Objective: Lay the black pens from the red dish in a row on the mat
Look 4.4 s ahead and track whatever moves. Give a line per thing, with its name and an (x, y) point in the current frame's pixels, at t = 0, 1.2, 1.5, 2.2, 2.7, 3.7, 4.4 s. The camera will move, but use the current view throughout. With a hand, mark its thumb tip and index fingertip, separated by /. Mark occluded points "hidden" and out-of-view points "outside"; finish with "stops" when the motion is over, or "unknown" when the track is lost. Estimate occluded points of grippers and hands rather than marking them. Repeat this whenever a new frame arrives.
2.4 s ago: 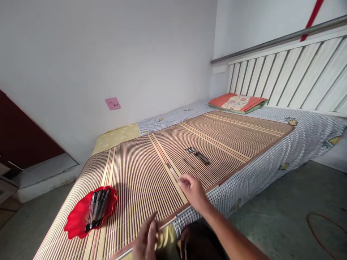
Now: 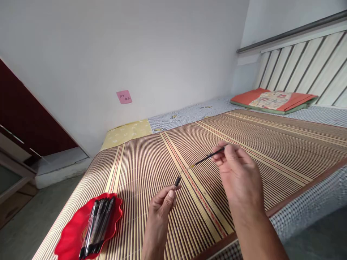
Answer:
clear pen barrel with black grip: (173, 191) (174, 193) (176, 193) (178, 193) (181, 194) (170, 188) (169, 188)
black pen refill with silver tip: (205, 159) (176, 183) (178, 184) hidden hidden hidden hidden
clear and black pen cap: (211, 157) (211, 157) (211, 157) (211, 157) (211, 157) (211, 157) (204, 162)
left hand: (173, 190)/(177, 188) (174, 189)/(182, 188) (176, 188)/(184, 189) (182, 190)/(183, 190) (183, 189)/(185, 190) (177, 187)/(174, 190) (173, 186)/(172, 188)
right hand: (223, 145)/(218, 149) (187, 163)/(176, 164) (182, 169)/(173, 167) (183, 167)/(182, 172) (183, 170)/(183, 173) (186, 159)/(182, 160) (208, 165)/(207, 163)

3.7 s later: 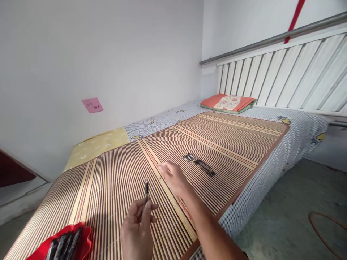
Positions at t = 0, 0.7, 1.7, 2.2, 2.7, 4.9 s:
clear pen barrel with black grip: (146, 202) (145, 202) (150, 202) (151, 204) (152, 208) hidden
clear and black pen cap: (187, 158) (182, 165) (157, 176) (150, 184) (150, 186) hidden
right hand: (161, 167)/(159, 169) (186, 168)/(184, 166) (156, 178)/(153, 178) (146, 192)/(151, 194) (151, 192)/(146, 186) (208, 165)/(201, 165)

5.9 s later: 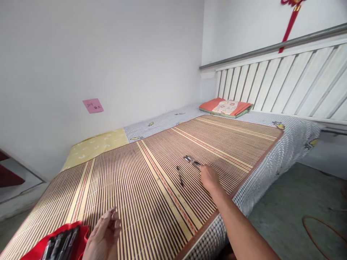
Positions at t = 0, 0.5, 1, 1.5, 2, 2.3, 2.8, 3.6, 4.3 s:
clear pen barrel with black grip: (180, 176) (180, 176) (163, 180) (63, 240) hidden (22, 257) (80, 232) (88, 229) (80, 232)
black pen refill with silver tip: hidden (175, 169) (173, 173) (139, 198) (126, 190) (135, 196) (150, 179) (152, 179) (138, 201)
left hand: (111, 213)/(114, 209) (118, 211)/(121, 206) (124, 208)/(126, 205) (132, 204)/(138, 196) (131, 207)/(134, 206) (136, 207)/(137, 215) (133, 209)/(140, 201) (136, 210)/(140, 201) (136, 207)/(145, 199)
right hand: (204, 169)/(201, 171) (181, 173)/(180, 172) (173, 179)/(173, 178) (129, 207)/(131, 211) (117, 195)/(113, 203) (134, 180)/(132, 181) (161, 162)/(159, 163) (162, 163)/(159, 162) (139, 188)/(134, 184)

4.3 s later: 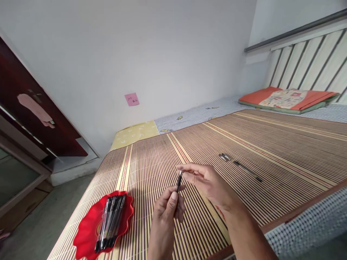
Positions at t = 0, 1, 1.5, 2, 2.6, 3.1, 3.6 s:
clear pen barrel with black grip: (176, 194) (185, 202) (186, 202) (184, 201) (170, 192) (172, 191) (176, 192)
clear and black pen cap: (223, 157) (223, 157) (223, 157) (223, 157) (217, 163) (213, 169) (193, 165)
left hand: (176, 190)/(183, 185) (188, 193)/(191, 193) (187, 194)/(191, 195) (191, 196)/(186, 199) (174, 189)/(171, 190) (175, 188)/(176, 188) (178, 192)/(180, 191)
right hand: (181, 173)/(174, 169) (181, 173)/(183, 175) (186, 166)/(181, 171) (176, 173)/(179, 177) (220, 158)/(218, 156) (215, 171)/(210, 168) (192, 163)/(188, 162)

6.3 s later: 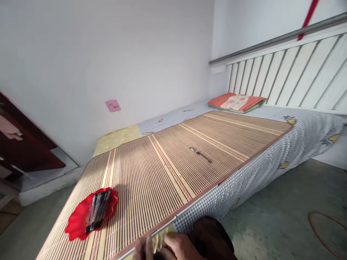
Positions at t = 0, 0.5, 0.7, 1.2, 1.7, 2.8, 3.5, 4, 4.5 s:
clear pen barrel with black grip: (204, 157) (201, 155) (200, 159) (177, 166) (152, 181) (148, 180) (149, 178) (149, 179) (152, 179)
black pen refill with silver tip: hidden hidden hidden (178, 164) (183, 167) (157, 168) (158, 158) (158, 158) (152, 171)
right hand: (162, 254)/(162, 254) (206, 155)/(205, 156) (202, 160)/(201, 161) (180, 169)/(178, 168) (185, 170)/(185, 169) (155, 156)/(154, 159) (166, 146)/(164, 147) (165, 147)/(162, 148) (151, 166)/(146, 165)

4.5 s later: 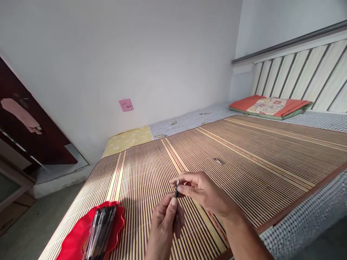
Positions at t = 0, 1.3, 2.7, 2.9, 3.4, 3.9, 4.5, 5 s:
clear pen barrel with black grip: (175, 204) (181, 206) (182, 204) (178, 201) (169, 197) (179, 221) outside hidden
clear and black pen cap: (219, 161) (219, 161) (219, 161) (219, 161) (218, 160) (222, 221) outside hidden
left hand: (178, 196)/(185, 196) (182, 197)/(190, 198) (186, 197)/(188, 200) (183, 195)/(183, 196) (173, 193)/(174, 195) (184, 219)/(186, 219) unknown
right hand: (176, 186)/(168, 183) (181, 178)/(180, 183) (180, 178)/(181, 181) (176, 176)/(176, 180) (219, 160)/(217, 161) (218, 225)/(214, 221) outside unknown

